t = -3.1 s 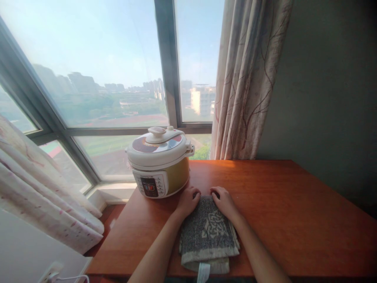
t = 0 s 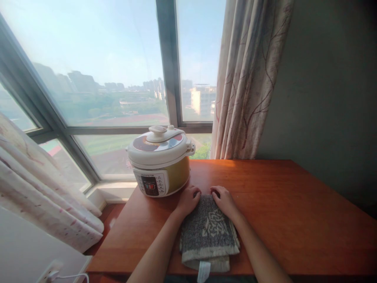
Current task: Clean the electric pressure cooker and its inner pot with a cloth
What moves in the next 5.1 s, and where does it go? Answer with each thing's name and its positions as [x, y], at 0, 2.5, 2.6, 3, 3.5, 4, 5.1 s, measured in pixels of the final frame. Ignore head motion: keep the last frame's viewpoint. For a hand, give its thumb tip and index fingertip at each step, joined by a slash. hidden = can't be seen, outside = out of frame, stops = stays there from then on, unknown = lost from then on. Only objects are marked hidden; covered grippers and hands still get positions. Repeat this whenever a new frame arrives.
white and gold electric pressure cooker: [161, 163] [208, 161] [209, 161] [210, 161] [209, 159] stops
left hand: [199, 193]/[202, 196] [177, 148]/[176, 152] [178, 148]/[177, 151] [179, 147]/[177, 151] [179, 144]/[178, 150] [179, 141]/[179, 147] [182, 170]/[182, 170]
right hand: [214, 193]/[209, 190] [240, 143]/[239, 145] [242, 144]/[241, 146] [243, 147]/[241, 148] [242, 144]/[240, 147] [241, 145]/[239, 147] [209, 254]/[201, 223]

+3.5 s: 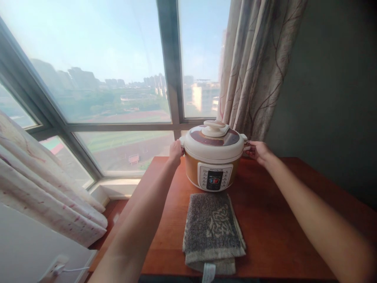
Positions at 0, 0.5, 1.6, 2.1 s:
left hand: [181, 141]/[180, 147] [181, 138]/[181, 144] [184, 168]/[184, 167] [198, 201]/[200, 202]
right hand: [247, 141]/[245, 144] [246, 141]/[244, 144] [213, 255]/[205, 223] [217, 245]/[208, 239]

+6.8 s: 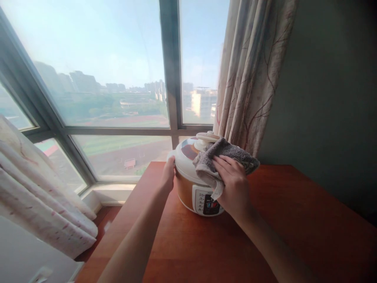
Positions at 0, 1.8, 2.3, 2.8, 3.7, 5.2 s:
gray patterned cloth: [225, 162] [226, 163] [238, 146] [233, 143] [223, 135] [236, 147]
right hand: [214, 176]/[210, 160] [223, 177]/[216, 157] [231, 141]/[226, 142] [221, 134]/[220, 133] [219, 134]/[216, 136] [229, 148]/[227, 147]

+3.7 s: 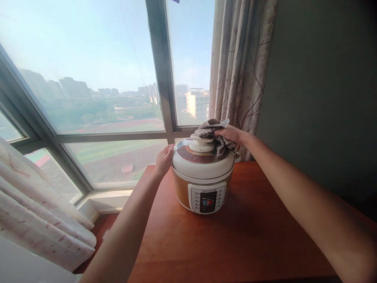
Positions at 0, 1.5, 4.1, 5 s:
gray patterned cloth: [216, 135] [230, 146] hidden hidden
right hand: [212, 134]/[209, 136] [223, 147]/[221, 146] unknown

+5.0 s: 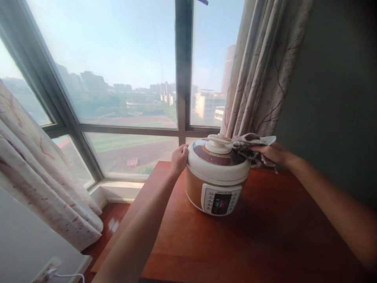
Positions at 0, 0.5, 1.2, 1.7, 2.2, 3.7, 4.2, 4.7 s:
gray patterned cloth: hidden hidden [246, 156] [251, 153] [253, 174] [264, 167] [243, 163] [243, 142]

